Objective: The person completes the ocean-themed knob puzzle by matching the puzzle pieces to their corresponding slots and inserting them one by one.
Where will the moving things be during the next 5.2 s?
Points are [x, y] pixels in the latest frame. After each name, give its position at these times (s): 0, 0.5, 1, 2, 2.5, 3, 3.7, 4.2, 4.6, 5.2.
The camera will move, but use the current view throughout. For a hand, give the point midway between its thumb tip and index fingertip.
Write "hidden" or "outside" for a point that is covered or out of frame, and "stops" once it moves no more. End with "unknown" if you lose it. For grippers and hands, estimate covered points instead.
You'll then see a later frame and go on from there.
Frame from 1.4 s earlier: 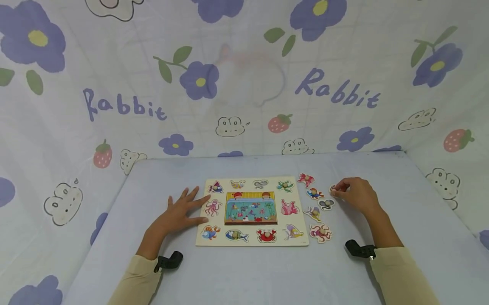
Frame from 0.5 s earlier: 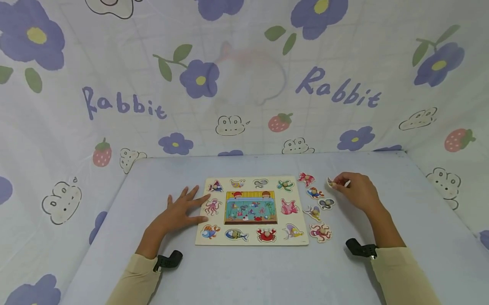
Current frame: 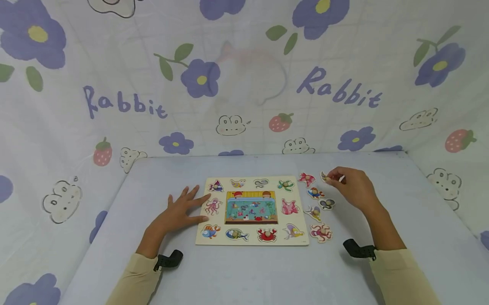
small yellow sea creature puzzle piece: [326, 178] [292, 179] [260, 181] [236, 185] stops
right hand: [324, 178] [293, 180] [262, 181] [242, 182] [240, 182] [240, 182] [261, 176] [290, 177] [303, 178] [310, 182]

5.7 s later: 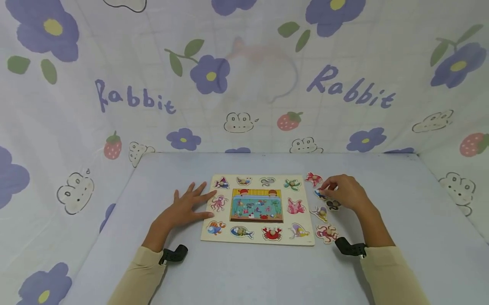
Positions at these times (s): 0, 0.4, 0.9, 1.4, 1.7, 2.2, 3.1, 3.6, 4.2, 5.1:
blue and orange hermit crab puzzle piece: [322, 193] [322, 193] [321, 193] [319, 191] [318, 189] [316, 186] [303, 190] [296, 195] [282, 202] [246, 221]
right hand: [318, 187] [318, 189] [318, 189] [318, 187] [317, 186] [314, 183] [303, 189] [296, 192] [284, 200] [251, 217]

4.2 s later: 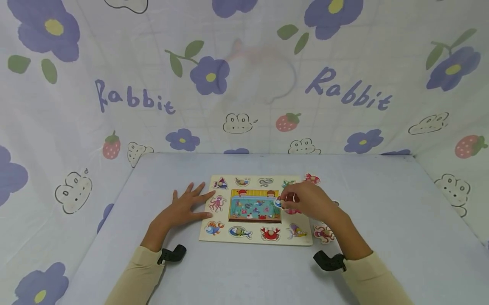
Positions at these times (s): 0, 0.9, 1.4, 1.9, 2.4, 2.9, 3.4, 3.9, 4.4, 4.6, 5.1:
blue and orange hermit crab puzzle piece: [280, 202] [245, 221] [225, 226] [214, 229] stops
right hand: [282, 200] [249, 217] [231, 220] [221, 223] [218, 223] [217, 223] [218, 223] [226, 219] [253, 209] [265, 204] [287, 197]

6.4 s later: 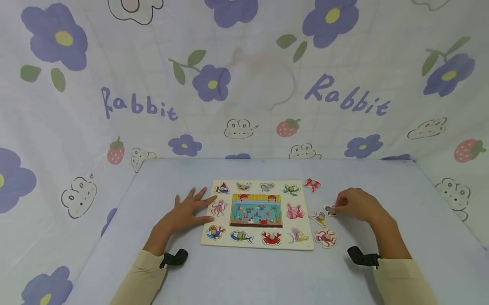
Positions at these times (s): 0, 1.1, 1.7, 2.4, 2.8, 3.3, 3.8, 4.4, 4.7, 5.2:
gray sea creature puzzle piece: [332, 210] [328, 206] [321, 197] [287, 189] [277, 186] [269, 184] [266, 187] stops
right hand: [330, 206] [326, 201] [319, 195] [289, 188] [280, 185] [273, 183] [269, 185] [267, 185] [268, 185] [272, 183]

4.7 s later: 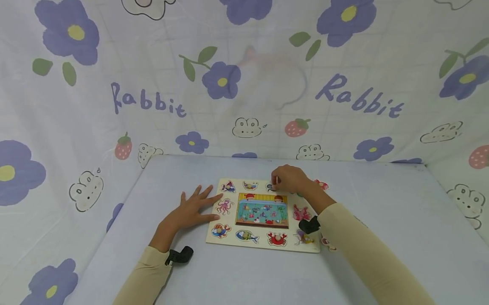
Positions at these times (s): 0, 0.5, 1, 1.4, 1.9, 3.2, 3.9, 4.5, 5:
yellow and purple fish puzzle piece: [327, 221] [327, 221] [327, 221] [327, 221] [327, 221] [324, 215] [323, 213] [324, 214] [316, 220]
right hand: [274, 185] [279, 183] [297, 181] [311, 184] [322, 200] [322, 210] [323, 209] [323, 209] [316, 214]

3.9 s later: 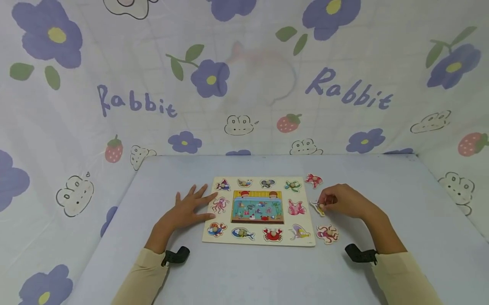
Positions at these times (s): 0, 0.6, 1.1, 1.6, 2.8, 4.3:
yellow and purple fish puzzle piece: [318, 208] [318, 208] [311, 214] [300, 228] [298, 233] [299, 231]
right hand: [318, 203] [317, 204] [311, 209] [301, 219] [297, 225] [319, 218]

